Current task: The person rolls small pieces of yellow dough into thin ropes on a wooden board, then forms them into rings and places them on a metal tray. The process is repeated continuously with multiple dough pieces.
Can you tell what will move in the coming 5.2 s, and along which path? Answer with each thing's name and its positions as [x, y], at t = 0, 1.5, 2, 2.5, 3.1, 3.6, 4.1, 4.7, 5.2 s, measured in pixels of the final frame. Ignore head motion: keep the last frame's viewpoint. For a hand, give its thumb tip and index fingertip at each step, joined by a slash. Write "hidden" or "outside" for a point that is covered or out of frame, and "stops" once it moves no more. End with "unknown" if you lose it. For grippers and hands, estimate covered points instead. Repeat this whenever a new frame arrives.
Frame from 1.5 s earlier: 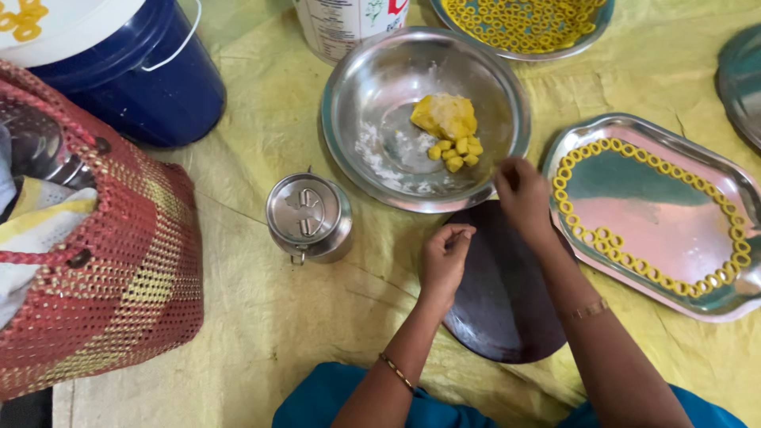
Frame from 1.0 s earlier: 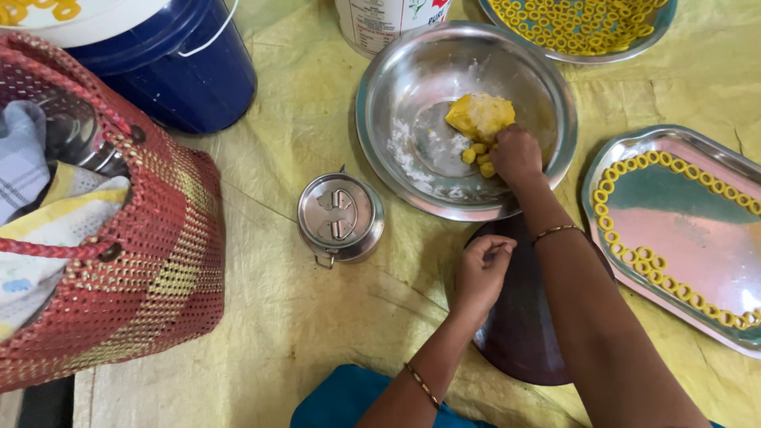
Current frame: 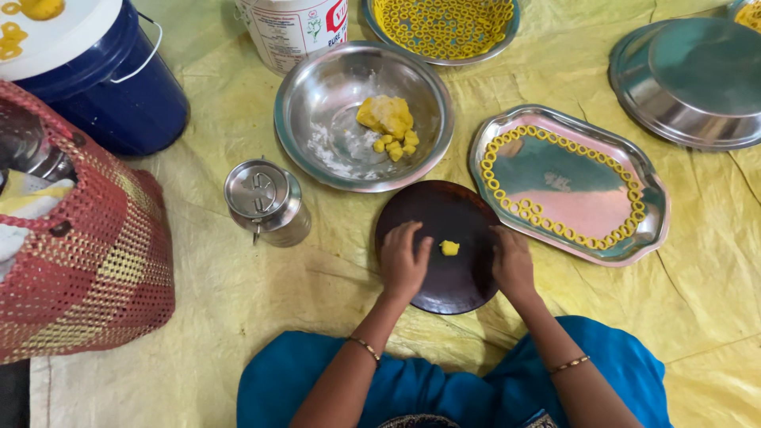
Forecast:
yellow dough piece: [449, 247] hidden [438, 270] [463, 223] [440, 263] [440, 234] [443, 258] [444, 247] [444, 243]
left hand: [429, 239]/[418, 224] [491, 227]/[475, 181] [473, 327]/[452, 272] [495, 204]/[476, 160] [485, 305]/[470, 254] [491, 241]/[475, 195] [492, 293]/[478, 242] [499, 273]/[483, 222] [494, 257]/[478, 209]
right hand: [496, 249]/[491, 226] [494, 235]/[497, 232] [493, 235]/[496, 231] [495, 233]/[498, 230] [502, 235]/[497, 229] [514, 228]/[508, 221] [511, 225]/[508, 217] [504, 225]/[507, 215] [502, 224]/[505, 216]

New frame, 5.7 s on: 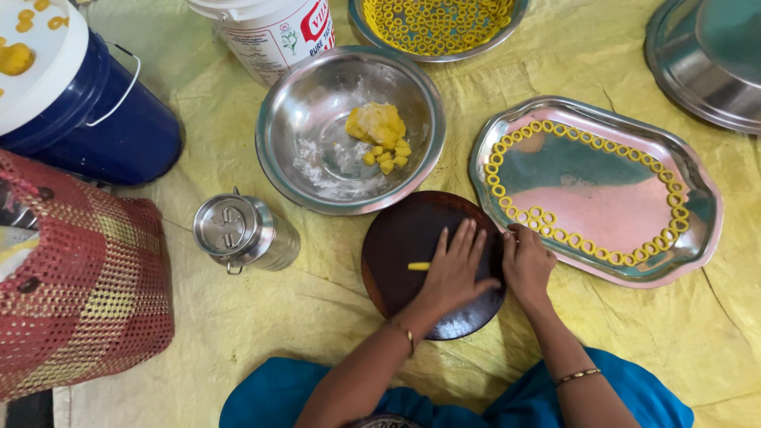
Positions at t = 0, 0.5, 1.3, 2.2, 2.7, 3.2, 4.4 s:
yellow dough piece: [438, 266] [443, 272] [443, 305] [439, 287] [440, 282] [440, 278] [442, 294]
left hand: [497, 283]/[479, 230] [486, 279]/[458, 230] [490, 359]/[466, 299] [479, 326]/[471, 269] [506, 284]/[486, 231] [509, 295]/[503, 243] [513, 326]/[513, 276]
right hand: [509, 234]/[511, 228] [505, 235]/[508, 229] [501, 235]/[506, 230] [501, 236]/[504, 232] [522, 229]/[521, 225] [525, 228]/[524, 224] [527, 227]/[532, 221]

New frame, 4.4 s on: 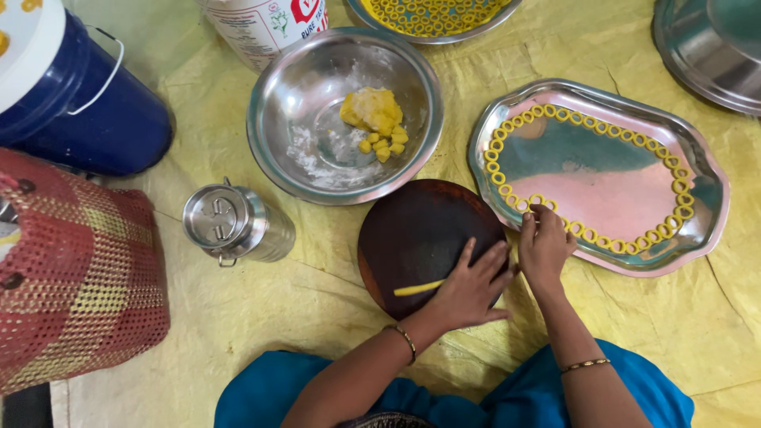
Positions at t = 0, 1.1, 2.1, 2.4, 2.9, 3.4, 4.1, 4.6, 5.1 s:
yellow dough piece: [440, 284] [435, 299] [430, 296] [435, 249] [433, 268] [434, 256] [426, 289] [441, 250] [436, 262]
left hand: [512, 317]/[512, 266] [483, 331]/[462, 271] [470, 335]/[466, 278] [482, 229]/[468, 178] [495, 289]/[485, 234] [495, 247]/[476, 197] [452, 312]/[443, 257] [484, 229]/[475, 181] [470, 278]/[464, 266]
right hand: [527, 216]/[532, 209] [519, 217]/[522, 213] [516, 218]/[519, 214] [518, 219]/[520, 214] [523, 216]/[524, 213] [522, 217]/[523, 213] [514, 219]/[513, 215] stops

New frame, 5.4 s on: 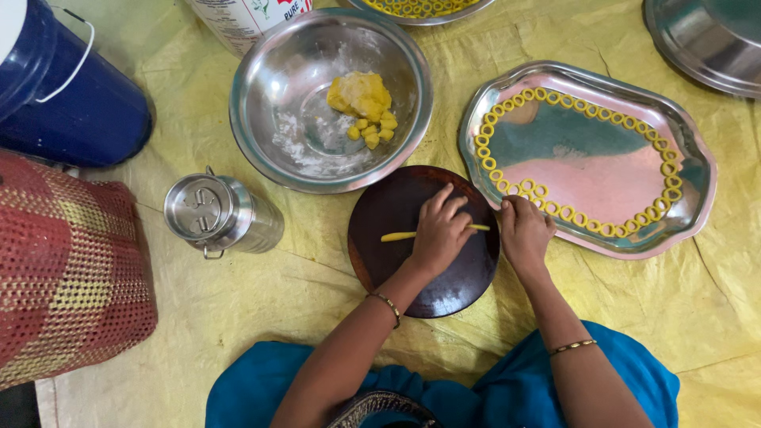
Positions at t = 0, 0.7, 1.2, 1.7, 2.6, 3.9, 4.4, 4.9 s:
yellow dough piece: [435, 231] [438, 274] [430, 229] [431, 271] [428, 263] [425, 236] [427, 255] [427, 250]
left hand: [476, 232]/[465, 225] [465, 331]/[435, 276] [443, 230]/[416, 182] [448, 321]/[425, 268] [465, 296]/[439, 241] [466, 217]/[446, 171] [488, 258]/[477, 206] [485, 234]/[468, 183]

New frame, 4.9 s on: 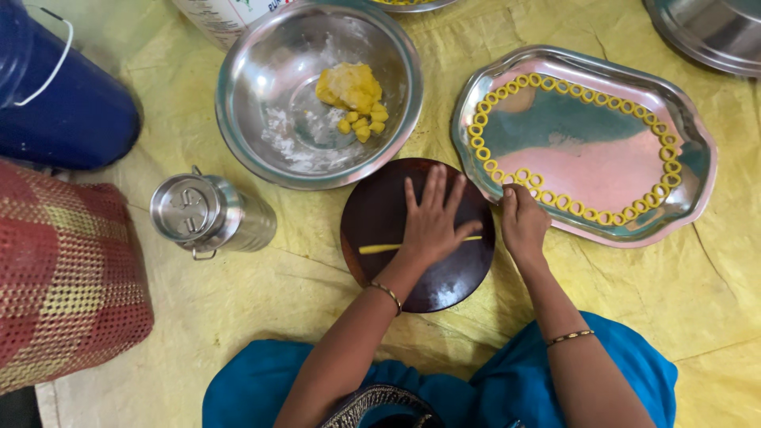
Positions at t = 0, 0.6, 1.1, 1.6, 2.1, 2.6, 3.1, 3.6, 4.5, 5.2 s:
yellow dough piece: [421, 244] [425, 255] [423, 226] [424, 243] [420, 246] [419, 243] [419, 266] [419, 248] [419, 260] [431, 258]
left hand: [480, 226]/[461, 174] [504, 265]/[491, 211] [503, 201]/[485, 152] [518, 262]/[508, 211] [455, 234]/[435, 188] [449, 228]/[429, 183] [438, 279]/[419, 229] [439, 214]/[419, 168] [387, 265]/[384, 257] [392, 264]/[391, 265]
right hand: [510, 190]/[508, 187] [524, 186]/[520, 183] [530, 185]/[525, 182] [571, 180]/[564, 177] [556, 180]/[558, 172] [541, 181]/[544, 174] [531, 182]/[537, 170] [530, 183]/[538, 171] [466, 209]/[466, 201] [397, 266]/[395, 257]

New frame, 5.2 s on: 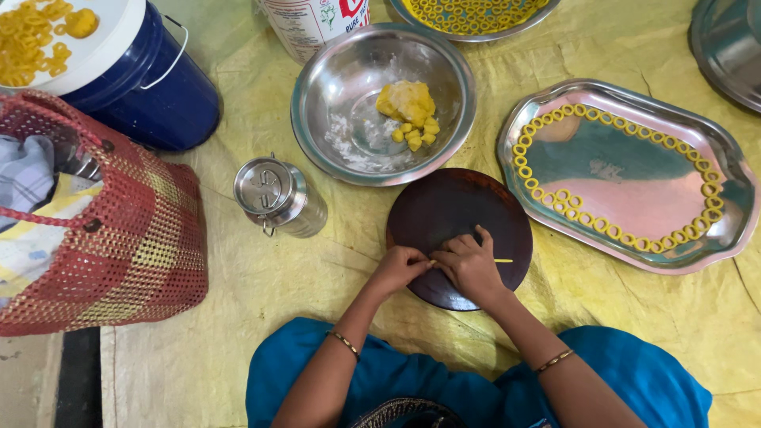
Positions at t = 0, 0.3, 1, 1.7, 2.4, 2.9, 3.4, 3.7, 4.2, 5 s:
yellow dough piece: [470, 260] [471, 257] [457, 257] [469, 239] [465, 233] [460, 263] [460, 235] [460, 273] [456, 236] [458, 240]
short yellow dough strip: hidden [390, 237] [402, 150] stops
left hand: [429, 265]/[427, 266] [396, 219]/[404, 224] [449, 236]/[427, 202] [473, 237]/[460, 192] [469, 222]/[458, 176] [467, 304]/[467, 248] [483, 228]/[467, 181] [491, 314]/[478, 260] [504, 224]/[484, 178] [514, 222]/[490, 177]
right hand: [436, 265]/[435, 256] [440, 261]/[437, 252] [465, 234]/[467, 215] [522, 207]/[520, 196] [515, 209]/[511, 201] [518, 208]/[513, 199] [530, 205]/[525, 199] [524, 205]/[520, 199] [539, 201]/[534, 194] [542, 202]/[537, 196]

